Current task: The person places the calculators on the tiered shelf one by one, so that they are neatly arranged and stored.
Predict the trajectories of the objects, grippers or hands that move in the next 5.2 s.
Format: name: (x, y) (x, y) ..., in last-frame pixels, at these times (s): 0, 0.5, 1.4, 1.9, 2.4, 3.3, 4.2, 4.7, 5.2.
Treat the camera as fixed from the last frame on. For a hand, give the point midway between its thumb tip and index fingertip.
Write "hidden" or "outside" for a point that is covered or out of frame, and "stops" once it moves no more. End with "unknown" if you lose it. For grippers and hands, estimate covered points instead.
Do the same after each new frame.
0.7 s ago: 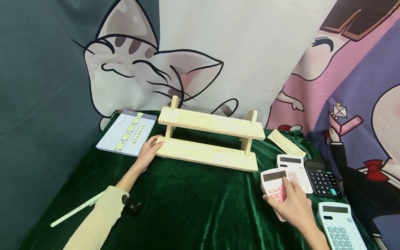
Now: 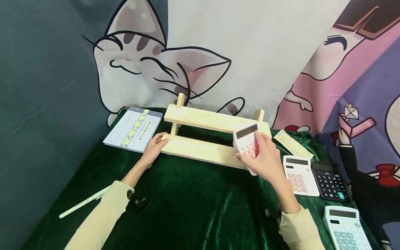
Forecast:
pink calculator: (249, 147) (215, 119) (205, 116) (205, 115) (200, 113) (195, 111) stops
right hand: (246, 143) (211, 118) (214, 115) (211, 125) (199, 123) stops

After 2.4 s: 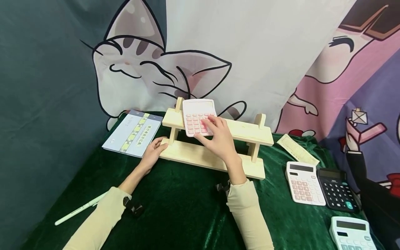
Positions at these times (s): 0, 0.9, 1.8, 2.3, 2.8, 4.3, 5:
right hand: (198, 128) (198, 129) (197, 128) (196, 129) (196, 130) (292, 161) (302, 175)

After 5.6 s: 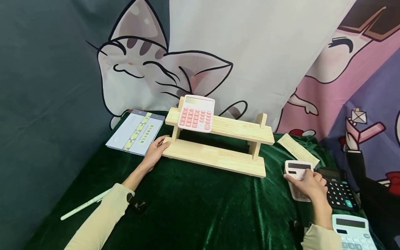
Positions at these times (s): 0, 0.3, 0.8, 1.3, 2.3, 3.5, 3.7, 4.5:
white calculator with pale pink keys: (301, 181) (301, 181) (301, 181) (300, 173) (292, 147) (249, 131) (250, 130) (247, 125)
right hand: (298, 176) (297, 178) (297, 181) (298, 173) (291, 148) (248, 132) (252, 136) (245, 138)

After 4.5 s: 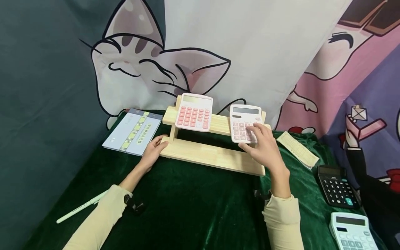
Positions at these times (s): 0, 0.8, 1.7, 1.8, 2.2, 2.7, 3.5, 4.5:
right hand: (244, 137) (242, 136) (243, 135) (245, 135) (267, 142) (308, 172) (358, 232) (352, 235)

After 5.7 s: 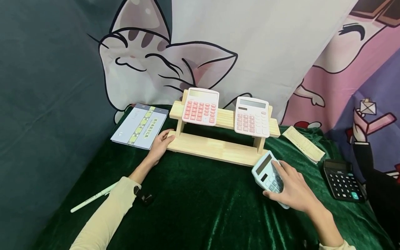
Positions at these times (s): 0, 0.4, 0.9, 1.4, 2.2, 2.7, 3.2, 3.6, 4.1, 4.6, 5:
light blue calculator: (273, 180) (250, 169) (220, 152) (203, 146) (203, 146) (202, 145) (197, 141) (195, 140) stops
right hand: (269, 176) (246, 168) (218, 152) (200, 145) (213, 152) (210, 153) (199, 150) (195, 150) (193, 149) (196, 147) (197, 148)

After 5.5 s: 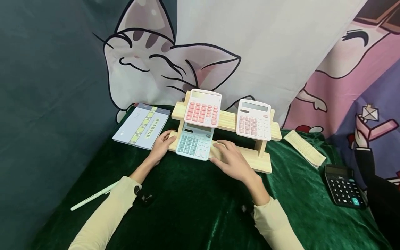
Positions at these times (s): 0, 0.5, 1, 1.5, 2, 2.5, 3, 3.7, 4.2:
black calculator: (344, 187) (344, 187) (344, 187) (343, 185) (341, 184) (339, 184) (333, 180) (309, 167) (286, 169)
right hand: (212, 153) (265, 166) (318, 171) (345, 182) (345, 190) (344, 188) (339, 184) (311, 172) (287, 175)

